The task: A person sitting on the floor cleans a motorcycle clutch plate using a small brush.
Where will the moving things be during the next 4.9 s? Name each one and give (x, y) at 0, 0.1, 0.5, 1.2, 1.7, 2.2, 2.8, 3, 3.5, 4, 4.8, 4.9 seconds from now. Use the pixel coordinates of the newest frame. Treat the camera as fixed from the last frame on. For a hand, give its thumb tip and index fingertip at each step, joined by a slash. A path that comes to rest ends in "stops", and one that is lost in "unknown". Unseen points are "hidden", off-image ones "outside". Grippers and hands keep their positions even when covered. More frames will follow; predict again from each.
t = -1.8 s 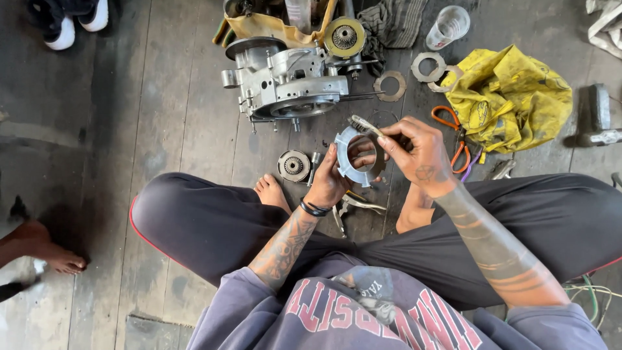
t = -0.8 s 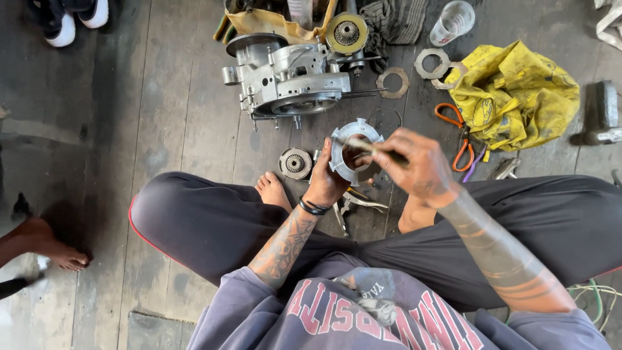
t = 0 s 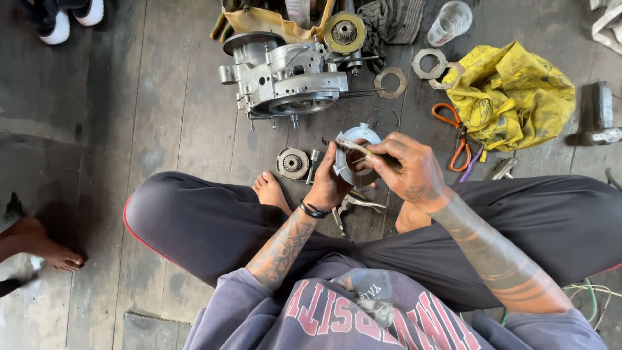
tabbed metal clutch plate: (359, 156) (362, 157) (356, 150) (358, 153) (355, 150) (354, 147) (359, 155) (358, 151) (348, 143) (335, 133) stops
green and white toothbrush: (377, 156) (379, 151) (377, 150) (379, 155) (379, 155) (372, 167) (387, 143) (388, 142) (376, 163) (385, 161) (386, 162) (379, 169)
left hand: (330, 142)/(364, 140) (333, 143)/(367, 140) (325, 138)/(360, 134) (324, 135)/(365, 139) (321, 132)/(364, 137) (319, 133)/(358, 134) (327, 140)/(364, 136) (327, 141)/(360, 135) (319, 134)/(351, 125) (298, 125)/(341, 116) stops
right hand: (369, 156)/(370, 151) (370, 154)/(370, 149) (371, 152)/(371, 147) (371, 158)/(369, 154) (372, 160)/(373, 158) (369, 168)/(371, 168) (382, 145)/(383, 145) (383, 144)/(384, 143) (370, 164)/(372, 164) (379, 163)/(380, 164) (380, 166)/(381, 168) (379, 168)/(378, 169)

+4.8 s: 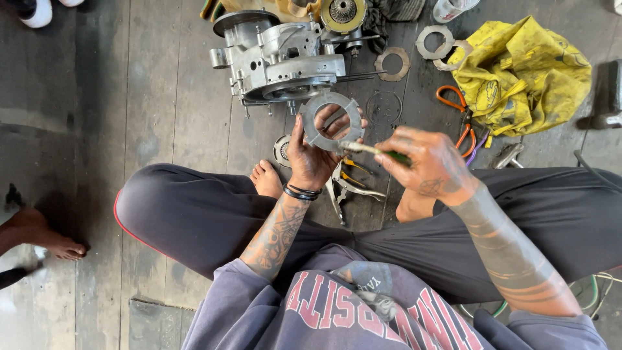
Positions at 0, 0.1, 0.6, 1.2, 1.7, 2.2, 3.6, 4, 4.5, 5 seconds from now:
tabbed metal clutch plate: (332, 122) (333, 122) (333, 119) (340, 124) (345, 128) (351, 132) (363, 141) stops
green and white toothbrush: (387, 153) (380, 160) (414, 132) (429, 117) (426, 120) (425, 118) (421, 121) (424, 119) (428, 112) (409, 126)
left hand: (294, 114)/(336, 103) (293, 115)/(337, 103) (294, 116)/(333, 103) (296, 118)/(341, 107) (302, 121)/(347, 111) (313, 127)/(357, 115) (328, 138)/(369, 126) (327, 138)/(368, 127) (336, 142)/(372, 125) (339, 147)/(375, 127)
right hand: (381, 156)/(382, 158) (380, 158)/(379, 160) (396, 135)/(396, 132) (403, 124)/(400, 116) (404, 121)/(402, 115) (403, 117)/(402, 114) (401, 120)/(398, 115) (398, 122)/(396, 118) (408, 114)/(407, 110) (391, 128)/(385, 122)

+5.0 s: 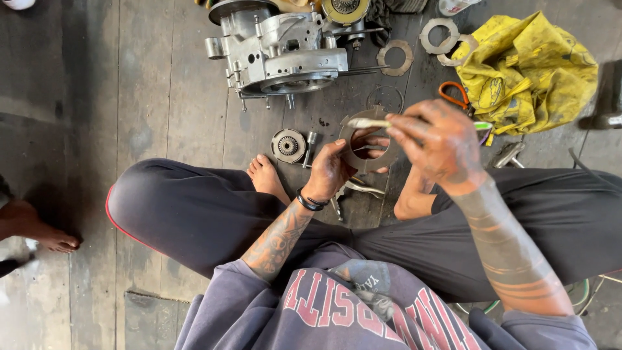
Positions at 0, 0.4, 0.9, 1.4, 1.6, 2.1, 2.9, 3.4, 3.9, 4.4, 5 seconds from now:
tabbed metal clutch plate: (370, 139) (376, 144) (376, 143) (374, 138) (371, 135) (372, 135) (368, 129) (369, 129) (366, 126) (358, 120) (352, 115)
green and white toothbrush: (414, 124) (415, 125) (417, 127) (413, 132) (408, 138) (405, 140) (403, 141) (403, 142) (402, 140) (410, 139) (412, 141)
left hand: (341, 144)/(378, 124) (362, 166)/(383, 132) (363, 170)/(384, 136) (348, 155)/(380, 123) (332, 132)/(377, 119) (319, 123)/(379, 120) (305, 123)/(373, 114) (306, 124)/(373, 113) (303, 125)/(371, 112) (292, 122)/(362, 104) (290, 118)/(354, 100)
right hand: (395, 126)/(390, 120) (394, 130)/(390, 124) (393, 134)/(391, 131) (391, 140)/(388, 138) (386, 143)/(387, 142) (385, 146)/(385, 145) (385, 146)/(386, 145) (381, 145)/(383, 145) (381, 146)/(383, 145) (387, 147)/(389, 146) (389, 145)/(391, 144)

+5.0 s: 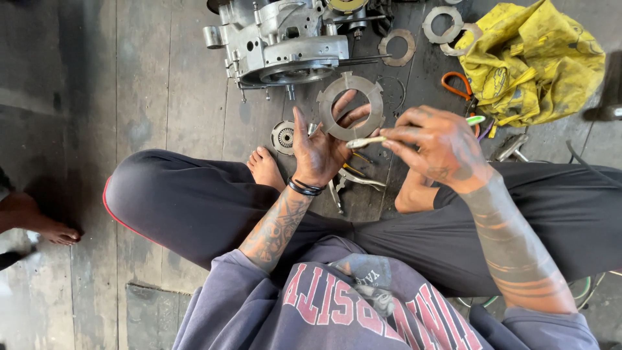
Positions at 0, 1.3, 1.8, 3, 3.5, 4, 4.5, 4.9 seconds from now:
green and white toothbrush: (411, 133) (439, 114) (447, 96) (439, 107) (472, 82) (435, 111) (443, 101) (447, 100)
left hand: (287, 111)/(352, 92) (298, 114)/(351, 93) (309, 118)/(362, 97) (305, 121)/(362, 100) (302, 121)/(360, 100) (302, 122)/(357, 99) (305, 124)/(345, 93) (307, 121)/(346, 93)
right hand: (388, 137)/(391, 137) (410, 117)/(412, 118) (419, 104)/(420, 99) (418, 106)/(419, 102) (443, 85)/(445, 82) (413, 109)/(413, 106) (417, 102)/(416, 99) (422, 100)/(421, 94)

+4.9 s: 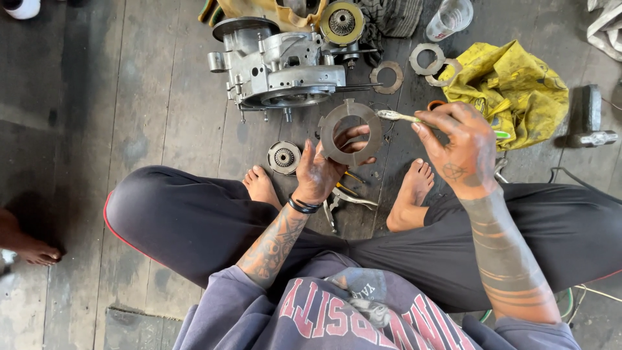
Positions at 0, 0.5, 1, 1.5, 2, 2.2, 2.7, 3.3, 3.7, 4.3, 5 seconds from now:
tabbed metal clutch plate: (351, 133) (358, 141) (362, 142) (360, 142) (360, 139) (359, 140) (361, 142) (362, 142) (363, 143) (365, 147) (366, 148)
green and white toothbrush: (437, 123) (409, 132) (391, 175) (404, 150) (436, 127) (427, 136) (432, 137) (445, 131) (456, 122) (424, 132) (411, 132)
left hand: (307, 138)/(344, 113) (323, 140)/(353, 117) (334, 148)/(355, 117) (320, 135)/(351, 122) (319, 136)/(352, 122) (320, 135)/(350, 121) (326, 138)/(355, 124) (328, 136)/(360, 127) (329, 137)/(361, 129) (331, 140)/(363, 128) (332, 143)/(364, 131)
right hand: (415, 123)/(414, 117) (386, 143)/(390, 142) (368, 170)/(371, 167) (381, 158)/(378, 142) (414, 128)/(406, 110) (401, 138)/(392, 128) (407, 140)/(402, 136) (423, 134)/(416, 124) (430, 121)/(428, 110) (408, 125)/(403, 120) (393, 134)/(393, 127)

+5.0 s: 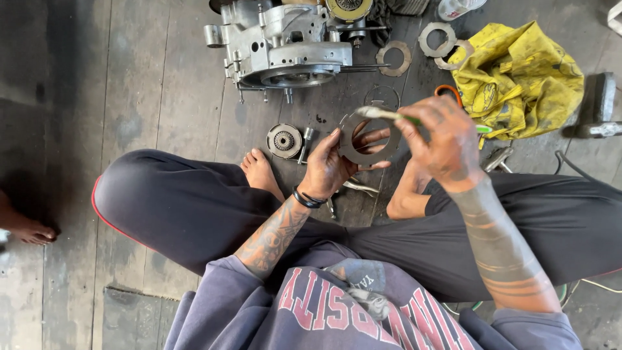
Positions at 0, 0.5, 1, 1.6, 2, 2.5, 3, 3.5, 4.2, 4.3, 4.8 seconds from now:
tabbed metal clutch plate: (369, 136) (372, 137) (374, 139) (372, 137) (371, 135) (369, 126) (347, 109) (339, 105) (339, 106) (335, 106) (345, 112)
green and white toothbrush: (418, 120) (406, 134) (408, 128) (408, 134) (406, 140) (409, 142) (405, 153) (431, 129) (428, 125) (446, 109) (428, 127)
left hand: (333, 130)/(368, 117) (335, 130)/(369, 121) (320, 124)/(374, 124) (319, 122)/(373, 121) (317, 121)/(371, 118) (309, 118)/(365, 111) (287, 113)/(343, 93) (279, 113)/(332, 88) (280, 111)/(332, 89) (277, 111)/(329, 88) (285, 115)/(338, 94)
right hand: (399, 121)/(399, 114) (387, 132)/(388, 127) (387, 129)/(387, 124) (386, 138)/(388, 137) (386, 143)/(386, 142) (390, 152)/(389, 151) (383, 161)/(384, 159) (405, 131)/(406, 125) (409, 123)/(407, 121) (422, 110)/(421, 109) (407, 124)/(406, 121)

